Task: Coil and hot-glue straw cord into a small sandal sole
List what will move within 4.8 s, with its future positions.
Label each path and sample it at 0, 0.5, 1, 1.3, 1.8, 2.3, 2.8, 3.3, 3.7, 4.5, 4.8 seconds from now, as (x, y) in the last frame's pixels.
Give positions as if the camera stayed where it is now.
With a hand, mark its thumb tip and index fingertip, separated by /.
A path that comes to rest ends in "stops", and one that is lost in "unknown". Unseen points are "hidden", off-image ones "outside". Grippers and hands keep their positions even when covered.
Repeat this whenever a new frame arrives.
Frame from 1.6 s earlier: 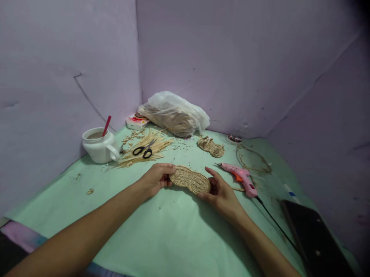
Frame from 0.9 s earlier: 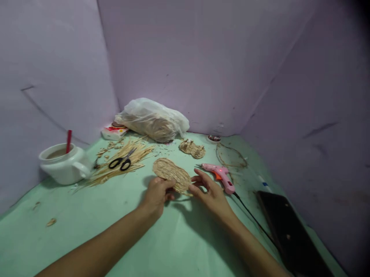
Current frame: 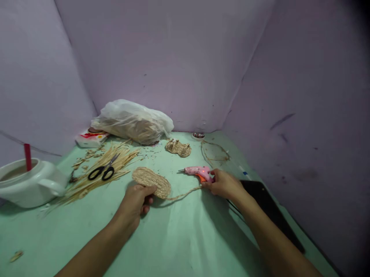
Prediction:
coiled straw sandal sole: (152, 182) (150, 199) (154, 201) (154, 200) stops
pink hot glue gun: (201, 173) (204, 170) (201, 182) (201, 183) (198, 190) (200, 188) (199, 190) (198, 194) (197, 194) (198, 191) (199, 190)
left hand: (159, 186)/(151, 194) (149, 232)/(144, 226) (155, 210)/(157, 196) (156, 210)/(157, 195) (156, 205)/(156, 190) stops
right hand: (202, 183)/(207, 178) (207, 181)/(207, 180) (201, 198)/(202, 192) (202, 195)/(202, 193) (202, 201)/(196, 192) (201, 200)/(199, 194) (201, 202)/(199, 197) (199, 204)/(198, 201) (198, 205)/(198, 202) (200, 203)/(198, 198) (201, 202)/(201, 198)

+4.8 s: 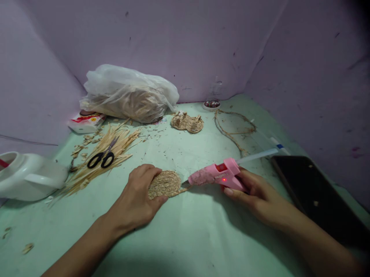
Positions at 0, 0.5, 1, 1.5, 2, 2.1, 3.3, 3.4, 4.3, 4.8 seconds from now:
coiled straw sandal sole: (162, 185) (162, 186) (163, 187) (164, 188) (165, 189) stops
pink hot glue gun: (219, 174) (219, 170) (220, 169) (221, 168) (221, 168) (222, 166) (173, 138) (174, 140) (182, 148) (182, 148)
twisted straw cord: (232, 140) (232, 140) (232, 140) (232, 140) (232, 140) (232, 140) (232, 140) (232, 140) (237, 163) (238, 163)
left hand: (163, 194)/(163, 175) (164, 195)/(164, 175) (163, 196)/(164, 174) (163, 197)/(164, 175) (164, 198)/(166, 176) (164, 198)/(166, 176) (165, 202)/(167, 178) stops
right hand: (222, 189)/(221, 183) (223, 187)/(224, 184) (224, 187)/(222, 178) (224, 187)/(220, 178) (223, 186)/(220, 178) (224, 185)/(225, 181) (176, 142)/(179, 146) (181, 147)/(181, 146) (188, 193)/(191, 195) (193, 185)/(188, 188)

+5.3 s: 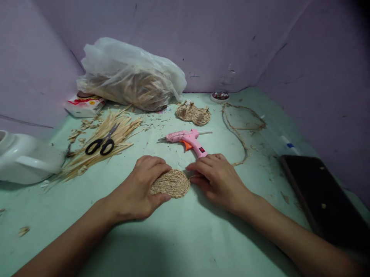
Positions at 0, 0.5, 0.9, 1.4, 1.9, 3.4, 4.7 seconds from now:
twisted straw cord: (244, 158) (239, 155) (239, 156) (236, 155) (235, 157) stops
left hand: (169, 196)/(172, 173) (167, 188)/(176, 171) (171, 187)/(174, 174) (172, 189)/(175, 175) (165, 179)/(176, 175) (171, 197)/(175, 180) (170, 195)/(173, 180)
right hand: (194, 177)/(188, 175) (187, 187)/(187, 178) (190, 186)/(188, 185) (192, 184)/(190, 187) (193, 186)/(188, 190) (185, 186)/(188, 185) (188, 180)/(186, 184)

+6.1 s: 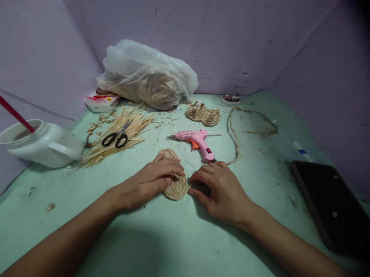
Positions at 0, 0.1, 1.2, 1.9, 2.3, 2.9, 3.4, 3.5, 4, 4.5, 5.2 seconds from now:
coiled straw sandal sole: (173, 177) (173, 177) (172, 171) (170, 168) (170, 169) (162, 155) (155, 149) (156, 150) stops
pink hot glue gun: (196, 138) (196, 138) (196, 138) (197, 138) (195, 138) (244, 124) (238, 163) (234, 164) (222, 168) stops
twisted straw cord: (237, 155) (238, 154) (237, 154) (221, 135) stops
left hand: (172, 180)/(185, 179) (170, 169)/(181, 169) (164, 164)/(164, 168) (169, 166)/(160, 153) (170, 169)/(168, 163) (161, 157)/(164, 147) (156, 152)/(158, 143) (156, 153)/(159, 143) (158, 153)/(160, 144) stops
right hand: (191, 190)/(190, 186) (191, 189)/(189, 184) (189, 185)/(185, 181) (211, 149)/(214, 154) (202, 152)/(208, 156) (243, 159)/(228, 144) (237, 185)/(217, 174) (234, 188)/(216, 174) (223, 187)/(209, 174) (223, 188)/(210, 177) (223, 185)/(212, 177)

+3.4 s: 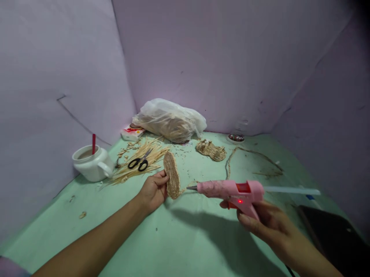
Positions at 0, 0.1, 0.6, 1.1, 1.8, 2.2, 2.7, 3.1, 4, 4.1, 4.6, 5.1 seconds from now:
coiled straw sandal sole: (172, 175) (172, 177) (173, 177) (173, 178) (173, 178) (174, 179) (174, 180) (175, 181) (178, 184) stops
pink hot glue gun: (236, 195) (232, 196) (225, 199) (225, 200) (225, 198) (225, 196) (226, 194) (227, 193) (229, 191) stops
left hand: (172, 178)/(175, 171) (172, 179)/(175, 171) (173, 179)/(176, 172) (174, 180)/(176, 173) (173, 180)/(177, 173) (174, 181)/(177, 174) (175, 182)/(179, 174) (176, 183)/(179, 177) (178, 184)/(180, 179) stops
right hand: (235, 213)/(222, 204) (233, 216)/(220, 203) (227, 216)/(216, 204) (227, 218)/(217, 208) (226, 214)/(218, 207) (226, 213)/(218, 207) (227, 212)/(221, 209) (227, 211)/(223, 207) (228, 209)/(226, 210) (229, 209)/(226, 210) (228, 210)/(225, 209) (230, 209)/(229, 211)

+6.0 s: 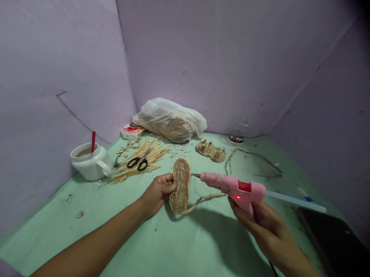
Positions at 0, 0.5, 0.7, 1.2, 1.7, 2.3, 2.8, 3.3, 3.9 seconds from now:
coiled straw sandal sole: (180, 186) (181, 187) (181, 187) (182, 187) (182, 188) (183, 190) (172, 176) (180, 190) (183, 199)
pink hot glue gun: (237, 189) (237, 187) (237, 187) (240, 187) (239, 188) (240, 184) (274, 175) (251, 175) (246, 178)
twisted straw cord: (217, 195) (217, 195) (217, 195) (217, 195) (217, 195) (217, 195) (217, 195) (217, 195) (220, 186)
left hand: (182, 186)/(184, 181) (183, 188)/(185, 183) (183, 187)/(185, 183) (183, 188)/(184, 184) (183, 187)/(185, 184) (185, 190)/(186, 186) (172, 181)/(174, 171) (181, 189)/(180, 188) (179, 193)/(179, 187)
right hand: (234, 207)/(234, 211) (234, 205)/(229, 203) (233, 205)/(228, 200) (235, 206)/(228, 199) (236, 205)/(229, 203) (234, 204)/(228, 198) (265, 177)/(270, 184) (247, 176)/(245, 168) (197, 216)/(193, 217)

